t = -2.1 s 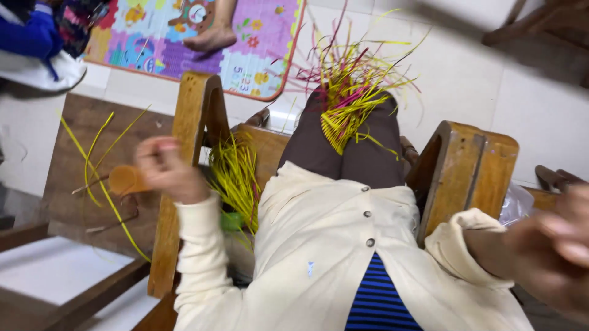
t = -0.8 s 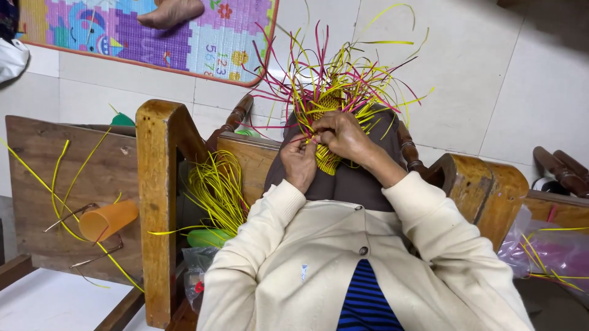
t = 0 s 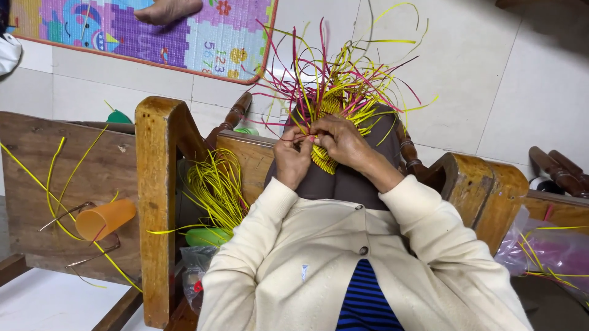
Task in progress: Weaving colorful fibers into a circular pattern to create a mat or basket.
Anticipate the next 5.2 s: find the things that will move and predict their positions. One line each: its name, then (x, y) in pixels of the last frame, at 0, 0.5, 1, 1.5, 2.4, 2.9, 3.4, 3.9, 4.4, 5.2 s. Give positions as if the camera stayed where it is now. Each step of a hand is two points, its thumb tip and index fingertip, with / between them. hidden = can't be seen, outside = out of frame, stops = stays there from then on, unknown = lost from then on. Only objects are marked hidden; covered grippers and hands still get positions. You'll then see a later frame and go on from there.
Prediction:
yellow and pink woven piece with loose strands: (329, 110) (335, 110) (341, 117) (337, 116) (336, 110) (335, 110) (338, 112) (341, 109) (342, 114) (341, 114)
left hand: (311, 137)/(309, 129) (315, 138)/(310, 130) (322, 140)/(315, 139) (311, 140)/(314, 142) (308, 136)/(313, 141) (307, 136)/(309, 140) (313, 143)/(318, 140) stops
right hand: (315, 138)/(309, 134) (314, 135)/(315, 138) (284, 203)/(287, 204) (320, 156)/(325, 151) (330, 141)/(314, 141) (314, 140)/(315, 139) (337, 124)/(342, 129) (316, 136)/(319, 134) (359, 115)/(358, 115) (325, 153)/(323, 153)

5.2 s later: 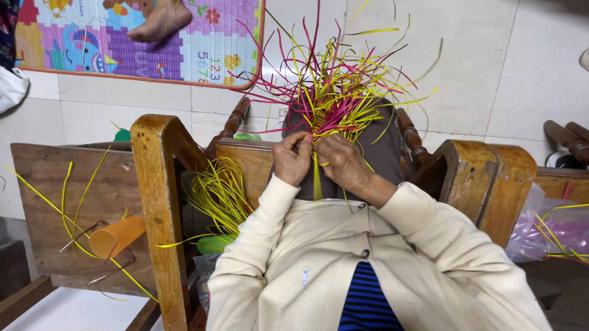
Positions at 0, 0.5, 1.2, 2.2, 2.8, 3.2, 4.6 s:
yellow and pink woven piece with loose strands: (329, 112) (334, 106) (332, 107) (329, 110) (318, 108) (325, 104) (324, 106)
left hand: (309, 140)/(312, 137) (315, 139)/(319, 137) (309, 133)/(311, 129) (308, 133)/(312, 141) (311, 127)/(314, 131) (313, 128)/(316, 129) (309, 131)/(310, 130)
right hand: (318, 152)/(316, 153) (314, 115)/(308, 122) (317, 131)/(312, 123) (325, 137)/(328, 131) (322, 147)/(317, 139) (327, 138)/(328, 136) (310, 144)/(311, 143)

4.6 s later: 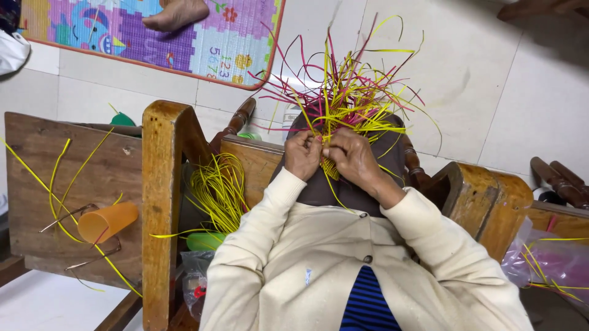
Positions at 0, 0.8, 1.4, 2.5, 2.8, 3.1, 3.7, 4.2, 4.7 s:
right hand: (322, 149)/(323, 148) (330, 143)/(324, 132) (330, 141)/(329, 132) (326, 136)/(324, 132) (325, 136)/(323, 132) (323, 141)/(323, 144) (321, 160)/(315, 158) (326, 130)/(323, 131) (316, 141)/(319, 135)

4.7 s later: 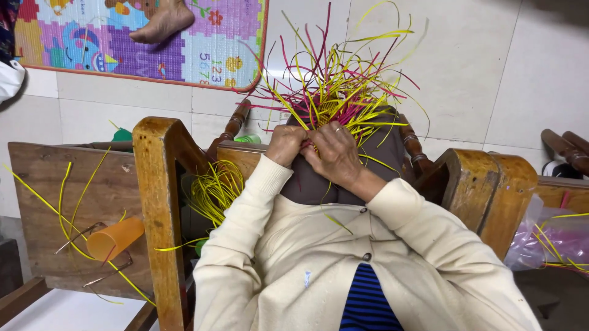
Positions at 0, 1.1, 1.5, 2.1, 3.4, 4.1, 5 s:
left hand: (305, 134)/(308, 142) (309, 134)/(315, 140) (307, 133)/(314, 139) (319, 135)/(321, 137) (317, 134)/(320, 132) stops
right hand: (306, 143)/(309, 137) (335, 123)/(334, 128) (314, 138)/(313, 141) (328, 130)/(330, 133) (317, 126)/(318, 123) (323, 142)/(315, 130) (322, 123)/(317, 125)

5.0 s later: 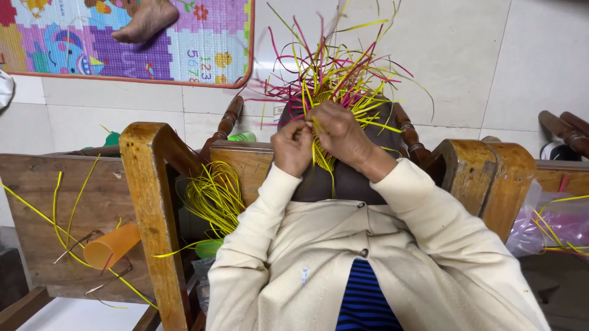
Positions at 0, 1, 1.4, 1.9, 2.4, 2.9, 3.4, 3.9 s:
yellow and pink woven piece with loose strands: (328, 105) (328, 105) (326, 106) (328, 106) (328, 105) (327, 103) (321, 107) (314, 109)
left hand: (309, 130)/(310, 128) (306, 127)/(307, 127) (305, 126)/(308, 122) (308, 127)/(311, 121) (312, 127)/(308, 122) (305, 120)/(305, 120) (296, 130)/(300, 130) (249, 171)/(255, 172)
right hand: (312, 119)/(307, 122) (318, 129)/(316, 132) (321, 131)/(318, 130) (310, 128)/(313, 121) (322, 132)/(311, 127) (311, 135)/(303, 136) (312, 136)/(306, 132) (305, 139)/(298, 129)

